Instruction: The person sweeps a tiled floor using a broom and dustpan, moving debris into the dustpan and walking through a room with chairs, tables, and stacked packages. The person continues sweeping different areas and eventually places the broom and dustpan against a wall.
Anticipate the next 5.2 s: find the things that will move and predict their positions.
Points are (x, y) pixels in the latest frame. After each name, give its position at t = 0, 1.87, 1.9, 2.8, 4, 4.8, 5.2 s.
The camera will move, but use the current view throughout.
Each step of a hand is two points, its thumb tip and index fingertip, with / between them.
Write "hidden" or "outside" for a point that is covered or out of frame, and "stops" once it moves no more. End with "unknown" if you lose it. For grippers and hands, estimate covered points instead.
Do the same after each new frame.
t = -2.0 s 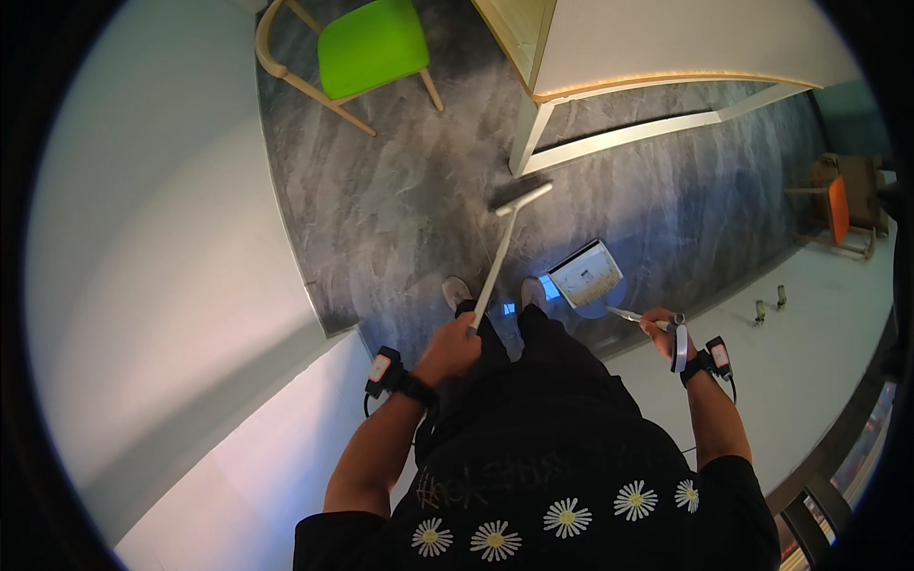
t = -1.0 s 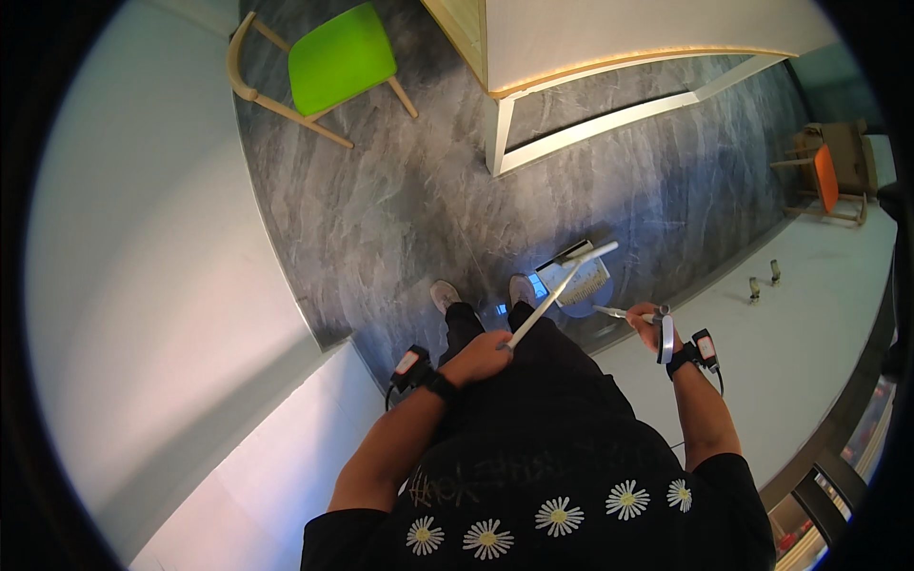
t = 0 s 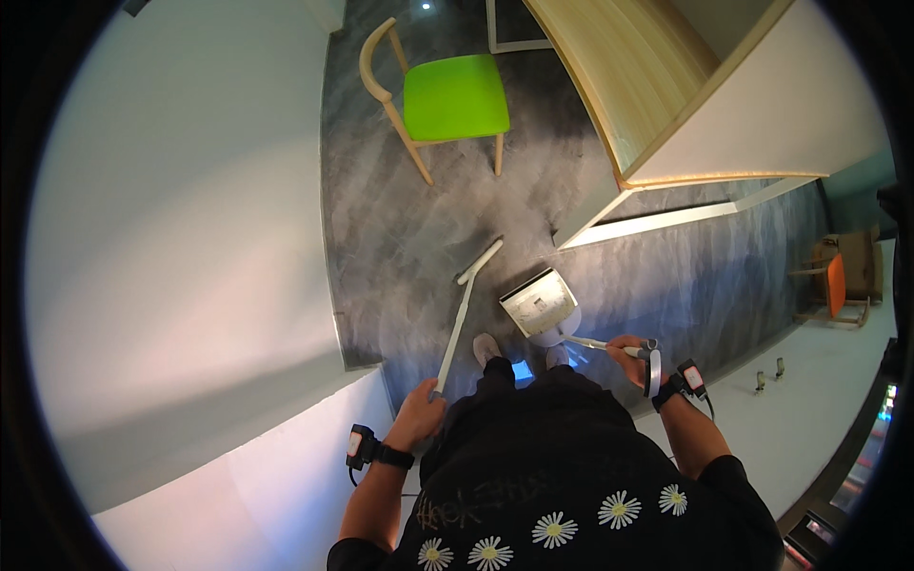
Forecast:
white long-handled broom: (463, 310) (509, 68) (508, 69) (469, 115) (435, 146) (398, 165) (310, 142)
white and gray long-handled dustpan: (543, 307) (492, 112) (492, 112) (504, 147) (510, 170) (494, 178) (397, 142)
left hand: (443, 401)/(439, 384) (490, 97)/(491, 98) (488, 100)/(488, 101) (424, 150)/(428, 150) (399, 199)/(402, 196) (352, 233)/(356, 231) (282, 191)/(289, 191)
right hand: (612, 351)/(612, 349) (511, 155)/(513, 161) (512, 156)/(514, 162) (537, 191)/(540, 194) (537, 212)/(539, 216) (533, 224)/(535, 227) (429, 178)/(434, 183)

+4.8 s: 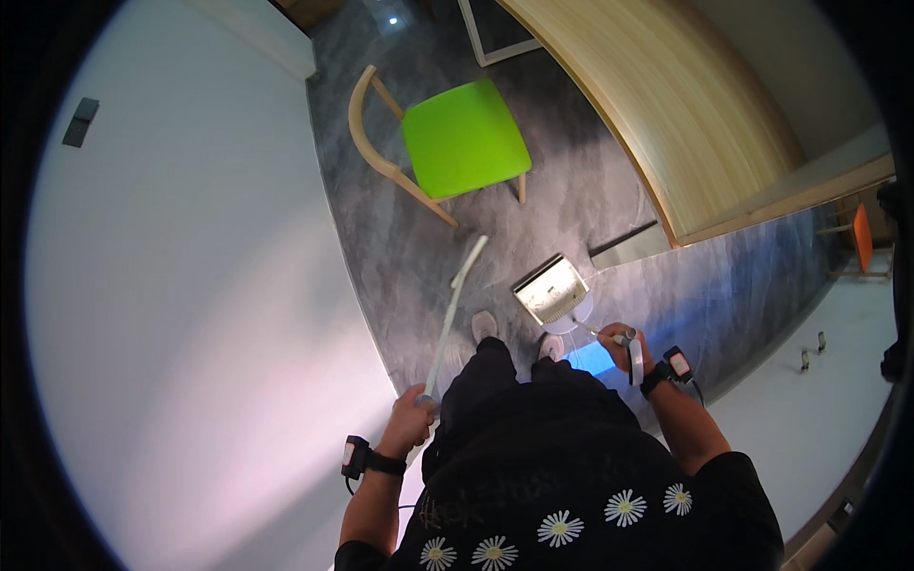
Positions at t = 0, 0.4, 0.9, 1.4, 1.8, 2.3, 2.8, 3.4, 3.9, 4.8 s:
white long-handled broom: (451, 310) (340, 288) (282, 272) (278, 270) (281, 257) (331, 135) (325, 104) (288, 95) (300, 79) outside
white and gray long-handled dustpan: (553, 293) (442, 278) (316, 256) (296, 248) (306, 235) (339, 161) (322, 124) (296, 94) (312, 76) (393, 2)
left hand: (431, 404)/(428, 389) (333, 357)/(338, 350) (272, 335)/(278, 329) (269, 333)/(276, 326) (271, 316)/(278, 310) (302, 198)/(313, 195) (295, 160)/(305, 158) (262, 139)/(271, 138) (267, 124)/(275, 123) (365, 9)/(373, 11)
right hand: (600, 340)/(601, 341) (493, 328)/(497, 328) (350, 287)/(357, 287) (320, 269)/(331, 271) (328, 249)/(336, 249) (361, 186)/(368, 189) (344, 137)/(350, 140) (309, 106)/(314, 109) (327, 84)/(331, 87) (391, 15)/(394, 19)

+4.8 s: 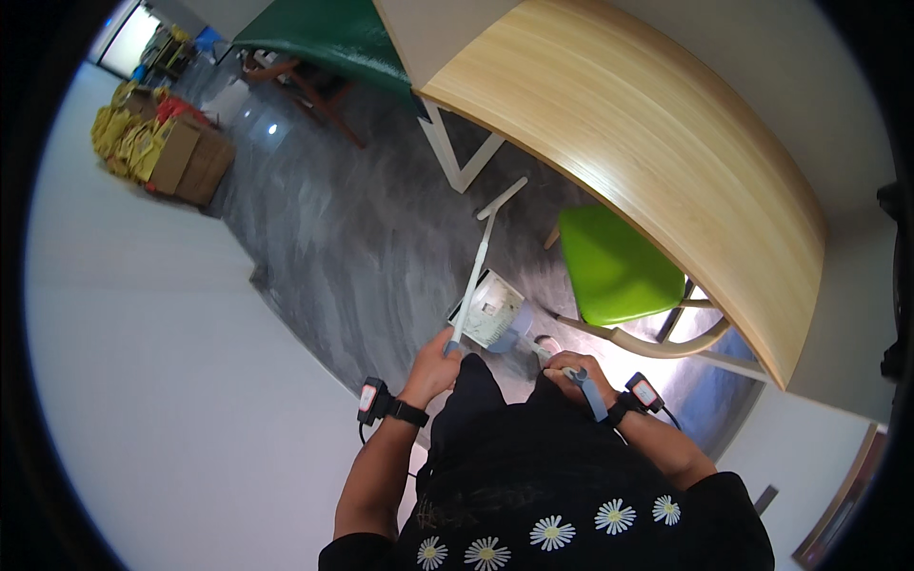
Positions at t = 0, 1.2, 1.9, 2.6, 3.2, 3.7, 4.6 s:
white long-handled broom: (478, 260) (467, 242) (474, 286) (396, 237) (455, 365) (457, 328) (517, 353)
white and gray long-handled dustpan: (493, 311) (507, 283) (529, 299) (500, 312) (510, 337) (535, 363) (575, 394)
left hand: (458, 352)/(457, 332) (413, 320)/(419, 301) (412, 373)/(418, 353) (369, 307)/(369, 296) (386, 426)/(391, 408) (418, 405)/(415, 389) (471, 419)/(472, 405)
right hand: (550, 374)/(551, 373) (546, 362)/(546, 365) (565, 374)/(566, 376) (530, 382)/(532, 385) (537, 396)/(540, 398) (558, 423)/(560, 425) (591, 448)/(590, 448)

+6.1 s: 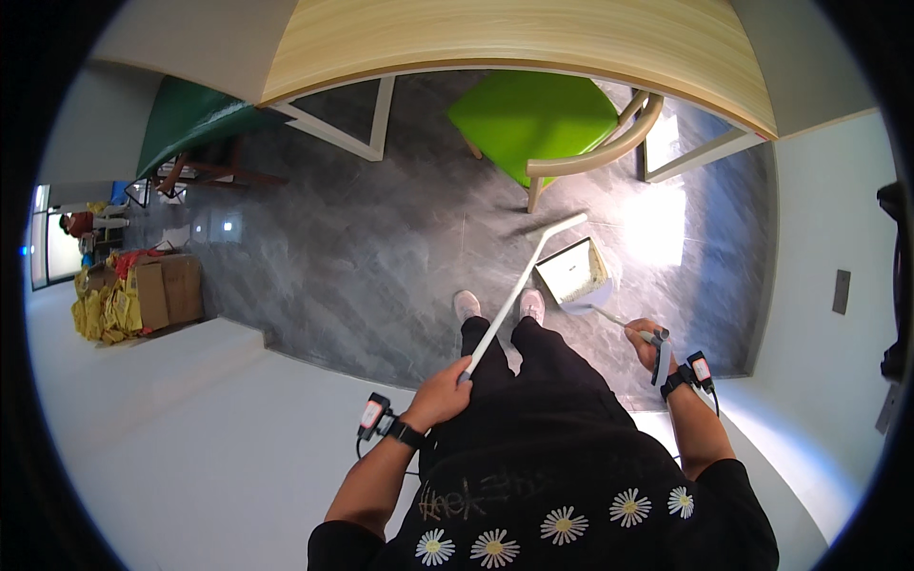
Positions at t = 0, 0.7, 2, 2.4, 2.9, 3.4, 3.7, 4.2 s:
white long-handled broom: (517, 288) (411, 333) (272, 393) (280, 374) (226, 334) (206, 304) (184, 313) (193, 299)
white and gray long-handled dustpan: (576, 276) (517, 295) (332, 323) (302, 301) (264, 268) (240, 267) (221, 268) (199, 264)
left hand: (469, 382)/(469, 360) (401, 422)/(400, 404) (294, 436)/(296, 430) (301, 416)/(305, 411) (244, 364)/(247, 361) (214, 346)/(219, 340) (193, 340)/(197, 337) (200, 328)/(203, 327)
right hand: (629, 332)/(629, 331) (588, 343)/(589, 342) (369, 336)/(374, 334) (330, 303)/(335, 303) (282, 260)/(287, 260) (248, 262)/(253, 261) (224, 268)/(227, 268) (203, 263)/(205, 261)

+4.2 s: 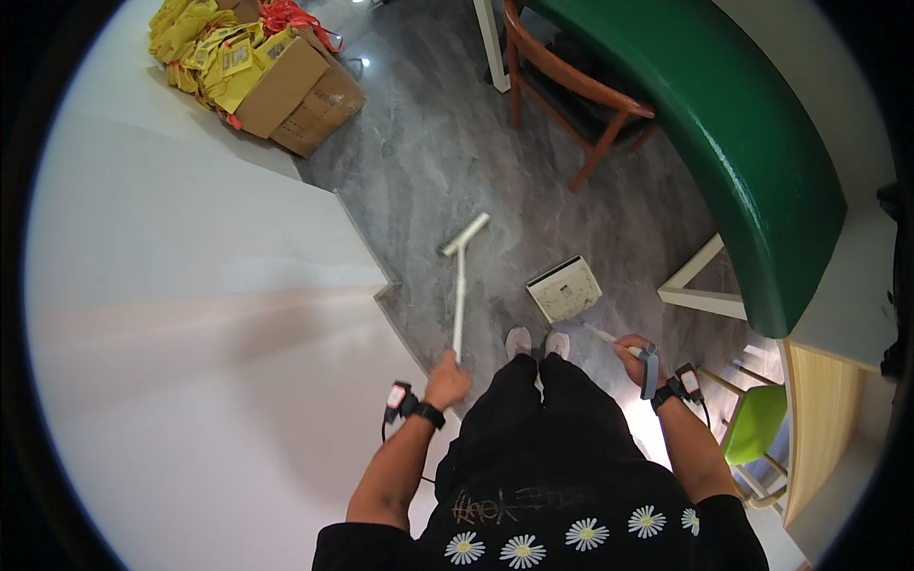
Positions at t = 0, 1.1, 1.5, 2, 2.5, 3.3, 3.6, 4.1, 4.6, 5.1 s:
white long-handled broom: (461, 285) (312, 148) (310, 139) (282, 129) (303, 131) (364, 128) (376, 94) (442, 118) (491, 151) (582, 192)
white and gray long-handled dustpan: (567, 293) (474, 225) (452, 205) (439, 198) (433, 190) (457, 194) (469, 191) (499, 199) (548, 199) (599, 211)
left hand: (457, 367)/(453, 359) (307, 196)/(311, 194) (305, 180)/(309, 179) (290, 157)/(290, 158) (301, 169)/(304, 171) (335, 187)/(340, 180) (352, 149)/(355, 143) (393, 172)/(400, 164) (436, 219)/(441, 208) (490, 233)/(502, 216)
right hand: (617, 349)/(619, 347) (533, 277)/(540, 275) (504, 245)/(511, 251) (485, 231)/(491, 237) (473, 219)/(479, 225) (497, 240)/(504, 244) (505, 242)/(512, 246) (533, 265)/(541, 267) (572, 267)/(576, 269) (616, 287)/(619, 289)

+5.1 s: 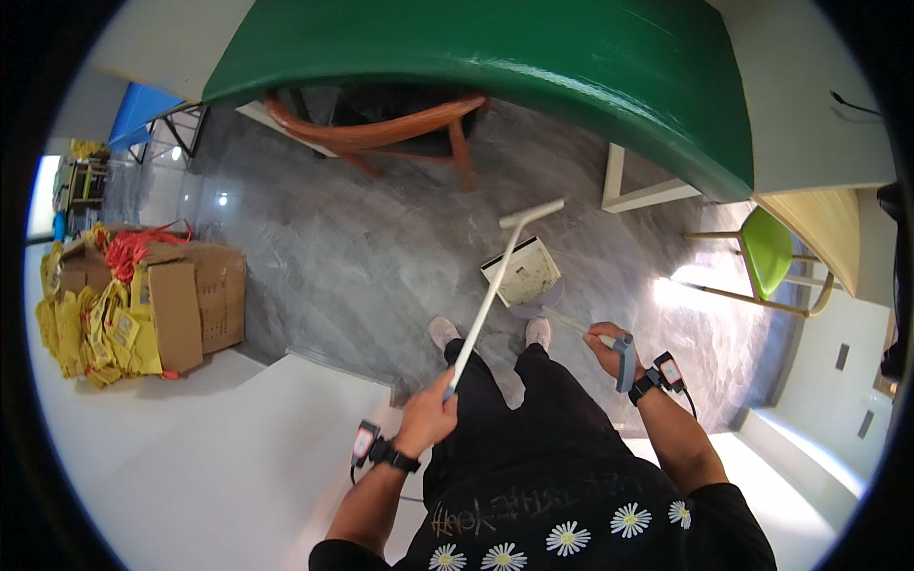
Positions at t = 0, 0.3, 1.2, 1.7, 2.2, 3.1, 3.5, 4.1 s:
white long-handled broom: (496, 283) (517, 175) (594, 265) (598, 266) (633, 244) (698, 260) (677, 341) (664, 310)
white and gray long-handled dustpan: (523, 276) (567, 265) (642, 258) (649, 261) (666, 281) (690, 320) (691, 338) (701, 340)
left hand: (453, 398)/(449, 369) (505, 256)/(496, 234) (536, 370)/(534, 343) (562, 361)/(555, 340) (595, 327)/(591, 303) (661, 319)/(661, 299) (627, 396)/(629, 376) (623, 378)/(619, 355)
right hand: (587, 339)/(590, 334) (626, 340)/(629, 337) (679, 332)/(680, 329) (683, 334)/(683, 331) (692, 352)/(693, 350) (705, 389)/(705, 390) (704, 403)/(702, 404) (703, 403)/(701, 402)

